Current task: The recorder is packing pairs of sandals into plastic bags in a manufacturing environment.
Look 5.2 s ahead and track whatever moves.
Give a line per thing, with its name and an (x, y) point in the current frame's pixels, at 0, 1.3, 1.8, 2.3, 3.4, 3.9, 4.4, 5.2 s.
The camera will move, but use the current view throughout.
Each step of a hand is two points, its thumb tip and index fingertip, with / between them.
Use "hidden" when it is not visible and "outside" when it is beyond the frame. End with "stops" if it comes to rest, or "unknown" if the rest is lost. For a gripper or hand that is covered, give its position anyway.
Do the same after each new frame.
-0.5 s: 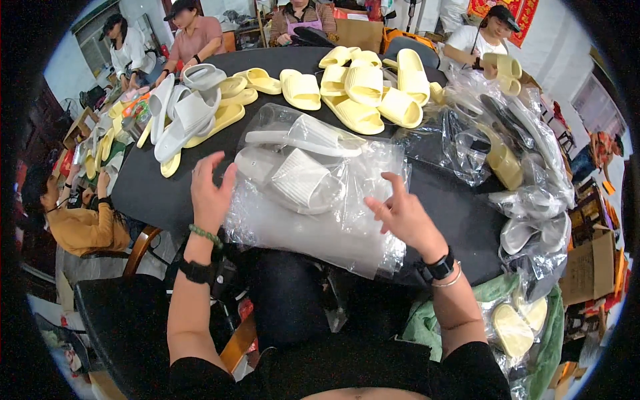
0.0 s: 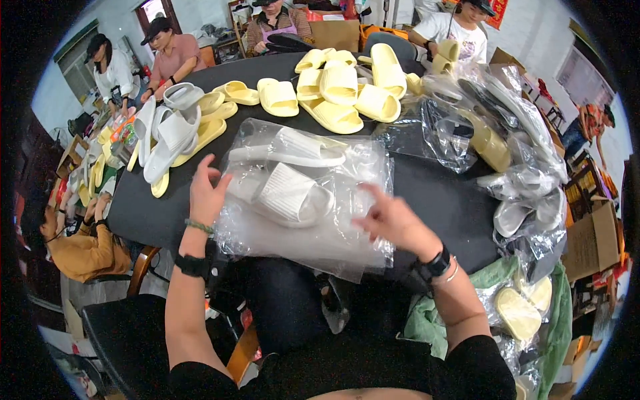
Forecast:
pair of white slide sandals: (286, 177) (286, 177) (286, 177) (286, 177) (300, 181) (234, 173) (203, 124) (291, 185)
left hand: (229, 174)/(217, 158) (334, 282)/(358, 249) (215, 145)/(212, 136) (247, 154)/(253, 133) (278, 177)/(292, 156) (221, 170)/(226, 163) (184, 122)/(176, 124) (290, 175)/(277, 176)
right hand: (358, 221)/(360, 189) (389, 134)/(395, 127) (351, 234)/(364, 174) unknown

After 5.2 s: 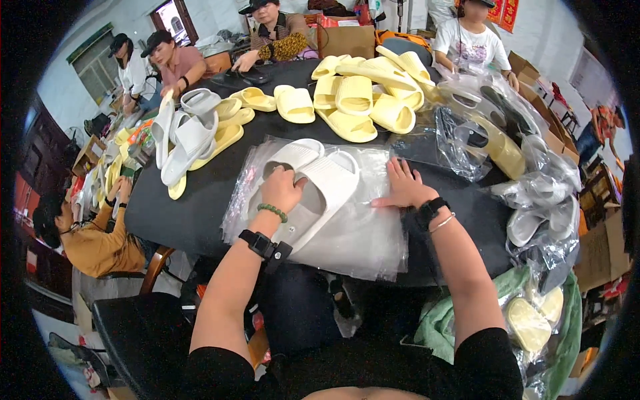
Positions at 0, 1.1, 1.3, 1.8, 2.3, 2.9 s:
pair of white slide sandals: (305, 192) (261, 166) (267, 90) (289, 108) stops
left hand: (304, 182)/(291, 182) (260, 152)/(252, 151) (255, 72)/(253, 53) (262, 191)/(251, 172) (265, 206)/(250, 191) (310, 237)/(308, 206)
right hand: (373, 207)/(391, 163) (357, 272)/(367, 212) unknown

